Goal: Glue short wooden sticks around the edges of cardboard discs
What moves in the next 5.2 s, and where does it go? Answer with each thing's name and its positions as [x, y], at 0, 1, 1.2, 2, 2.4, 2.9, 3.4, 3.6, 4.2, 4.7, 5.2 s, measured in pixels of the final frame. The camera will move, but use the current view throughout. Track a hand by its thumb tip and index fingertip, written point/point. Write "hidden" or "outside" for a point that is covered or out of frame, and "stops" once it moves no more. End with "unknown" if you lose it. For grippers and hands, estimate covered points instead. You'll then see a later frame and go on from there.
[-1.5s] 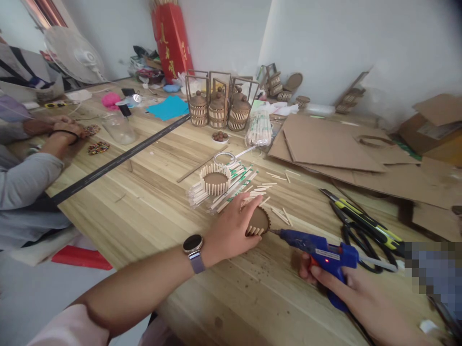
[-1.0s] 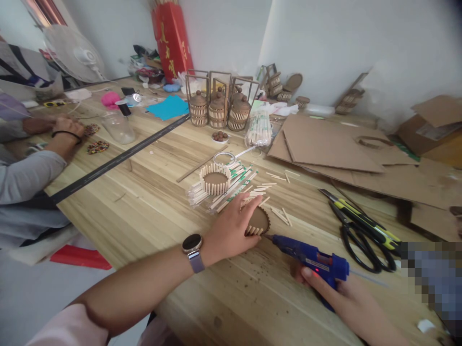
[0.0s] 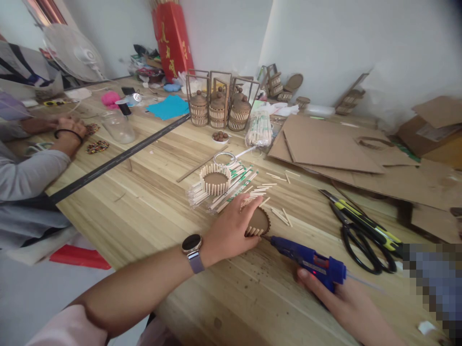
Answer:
blue hot glue gun: [313, 262] [312, 264] [312, 264] [311, 266] [310, 267] [314, 265] [299, 284] [288, 288] stops
right hand: [297, 269]/[297, 274] [295, 270]/[291, 268] [296, 269]/[292, 264] [296, 270]/[292, 273] [295, 269]/[293, 272] [297, 267]/[298, 272] [299, 292]/[299, 324] [287, 291]/[301, 323] [296, 235]/[301, 243] [288, 221]/[283, 221] [280, 228]/[280, 234]

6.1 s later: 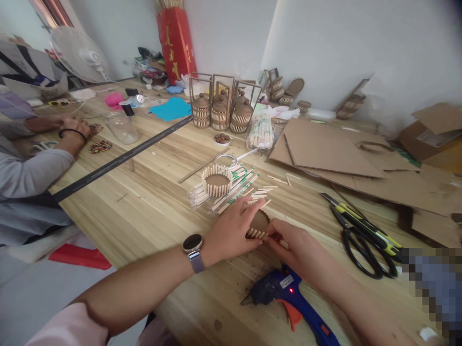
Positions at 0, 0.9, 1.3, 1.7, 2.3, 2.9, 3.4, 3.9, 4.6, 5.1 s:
blue hot glue gun: [287, 288] [287, 288] [287, 288] [287, 288] [287, 288] [287, 288] [308, 272] [327, 257] [322, 267] [318, 267]
left hand: [259, 239]/[265, 201] [257, 244]/[265, 199] [258, 237]/[264, 199] [258, 238]/[264, 199] [260, 240]/[261, 196] stops
right hand: [268, 235]/[268, 244] [268, 234]/[270, 242] [267, 233]/[268, 241] [267, 233]/[269, 241] [266, 234]/[268, 242] [278, 235]/[278, 242] unknown

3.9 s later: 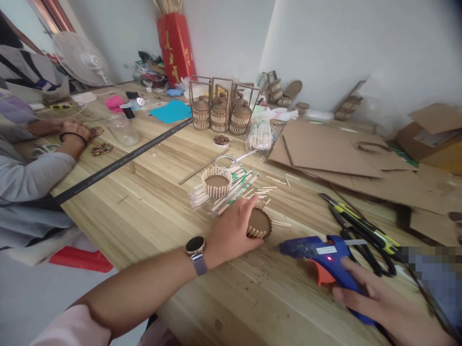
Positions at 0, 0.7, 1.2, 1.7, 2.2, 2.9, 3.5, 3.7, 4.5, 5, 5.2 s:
blue hot glue gun: [326, 257] [322, 267] [318, 267] [316, 265] [315, 265] [314, 265] [314, 266] [314, 266] [318, 263] [314, 282] [292, 287]
right hand: [326, 277]/[324, 278] [301, 270]/[298, 271] [300, 272]/[294, 268] [299, 270]/[292, 266] [298, 270]/[292, 265] [298, 271]/[292, 264] [299, 270]/[292, 266] [298, 269]/[292, 265] [299, 267]/[297, 274] [308, 285]/[303, 303] [293, 286]/[299, 311]

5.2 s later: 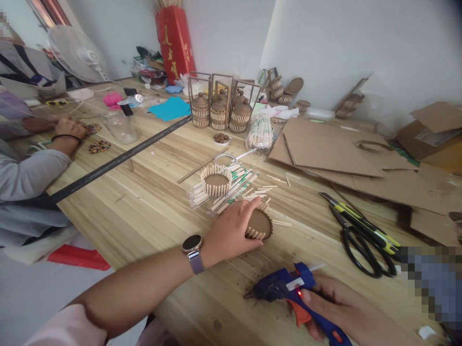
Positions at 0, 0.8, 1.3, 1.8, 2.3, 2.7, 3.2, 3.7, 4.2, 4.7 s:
blue hot glue gun: [292, 287] [289, 289] [289, 289] [289, 289] [289, 289] [289, 289] [289, 289] [285, 286] [343, 263] [327, 261]
short wooden stick: [282, 222] [279, 232] [277, 238] [268, 239] [266, 238] [266, 237] hidden hidden hidden hidden
right hand: [293, 287]/[298, 311] [285, 220]/[272, 212] [277, 237]/[277, 243] [268, 238]/[266, 244] [269, 236]/[266, 246] [270, 236]/[267, 245] [292, 272]/[308, 290] [304, 315]/[304, 315] [339, 290]/[327, 286] [304, 265]/[298, 262]

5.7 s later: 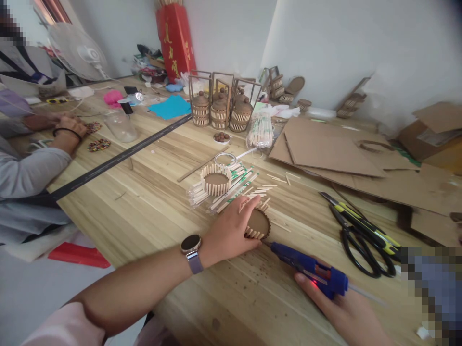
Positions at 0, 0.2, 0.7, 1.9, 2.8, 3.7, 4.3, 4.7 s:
blue hot glue gun: [316, 271] [315, 271] [314, 271] [313, 270] [314, 270] [323, 266] [291, 289] [288, 284]
right hand: [298, 273]/[292, 268] [298, 273]/[294, 267] [296, 271]/[292, 266] [296, 271]/[292, 269] [297, 269]/[292, 268] [303, 265]/[300, 272] [293, 292]/[301, 318] [301, 273]/[316, 288]

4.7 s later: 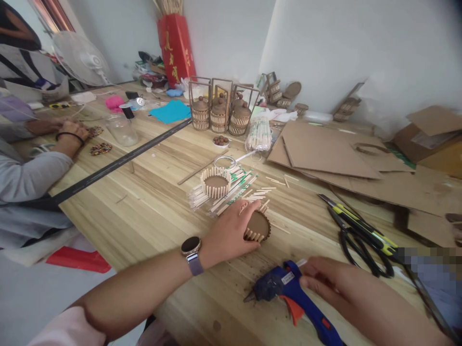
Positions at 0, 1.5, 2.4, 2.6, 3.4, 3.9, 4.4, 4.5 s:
short wooden stick: [281, 229] [266, 240] [264, 239] [264, 239] hidden hidden hidden hidden
small bunch of short wooden sticks: [259, 194] [259, 194] [259, 194] [259, 194] [259, 194] [258, 197] [263, 201] [274, 209]
right hand: [300, 274]/[315, 289] [271, 238]/[265, 244] [269, 235]/[262, 244] [268, 236]/[264, 245] [267, 238]/[264, 248] [261, 200]/[253, 192] [257, 203]/[255, 205] [269, 209]/[267, 211]

